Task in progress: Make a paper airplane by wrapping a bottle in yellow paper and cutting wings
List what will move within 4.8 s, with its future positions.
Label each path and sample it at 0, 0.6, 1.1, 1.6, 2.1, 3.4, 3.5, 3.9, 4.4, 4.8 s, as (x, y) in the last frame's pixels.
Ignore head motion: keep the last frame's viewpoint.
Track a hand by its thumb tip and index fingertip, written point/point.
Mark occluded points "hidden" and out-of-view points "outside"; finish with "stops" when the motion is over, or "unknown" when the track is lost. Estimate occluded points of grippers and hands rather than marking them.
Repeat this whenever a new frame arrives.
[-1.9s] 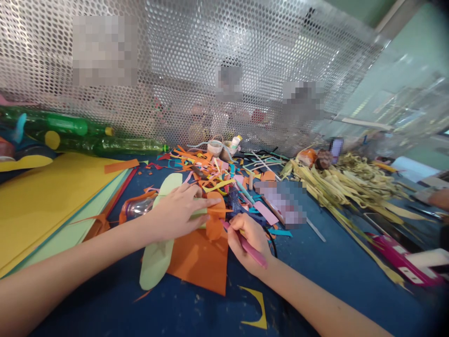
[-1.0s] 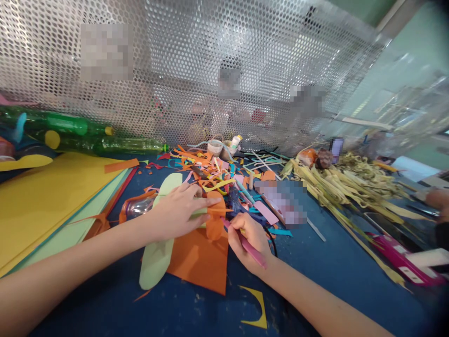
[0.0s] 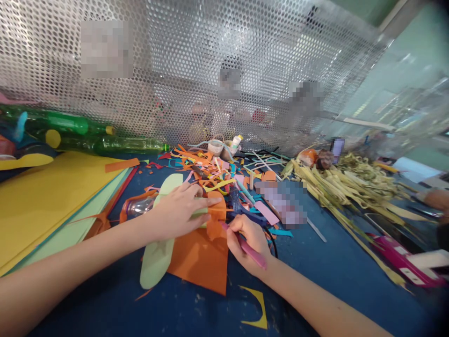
bottle airplane with light green wings and orange tail: (172, 212) (172, 211) (172, 211) (172, 212) (173, 217) (187, 223) (185, 223) (188, 224) (188, 212) (185, 217)
pink pen: (246, 246) (244, 247) (245, 247) (244, 309) (238, 308) (247, 255) (243, 255) (226, 288) (229, 296) (208, 292)
left hand: (208, 215)/(219, 201) (209, 215)/(219, 201) (209, 216)/(220, 201) (208, 215)/(219, 201) (206, 223)/(209, 197) (167, 210)/(178, 202) (158, 215)/(168, 220) (163, 278)/(171, 202) (164, 252)/(169, 209) (163, 266)/(168, 206)
right hand: (230, 230)/(234, 236) (230, 230)/(233, 237) (231, 230)/(235, 237) (217, 288)/(231, 294) (214, 304)/(218, 301) (226, 241)/(223, 235) (224, 244)/(222, 235) (207, 292)/(203, 269) (209, 292)/(198, 276) (185, 278)/(180, 288)

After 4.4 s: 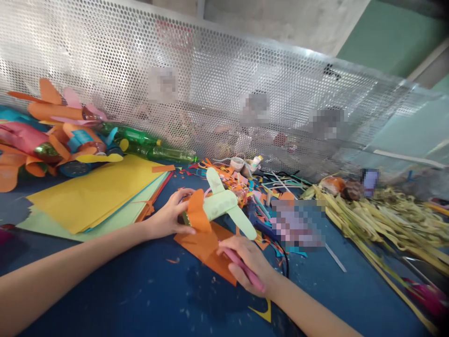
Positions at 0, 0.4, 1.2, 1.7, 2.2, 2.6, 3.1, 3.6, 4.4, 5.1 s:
bottle airplane with light green wings and orange tail: (215, 207) (213, 210) (208, 201) (207, 200) (207, 202) (206, 204) (207, 201) (209, 203) (207, 198) (206, 197)
pink pen: (243, 268) (230, 253) (222, 209) (213, 211) (220, 203) (216, 204) (229, 194) (241, 189) (208, 217) (205, 218)
left hand: (195, 232)/(202, 202) (194, 242)/(202, 200) (190, 210)/(197, 193) (192, 222)/(198, 191) (186, 214)/(196, 191) (184, 220)/(195, 192) (190, 215)/(194, 189) (190, 217)/(193, 190) (189, 213)/(191, 191) (190, 213)/(197, 194)
right hand: (228, 263)/(221, 250) (215, 244)/(212, 247) (210, 201)/(210, 207) (203, 205)/(206, 208) (210, 198)/(206, 197) (208, 201)/(204, 196) (221, 190)/(218, 184) (236, 182)/(235, 186) (198, 212)/(199, 213) (195, 213)/(198, 216)

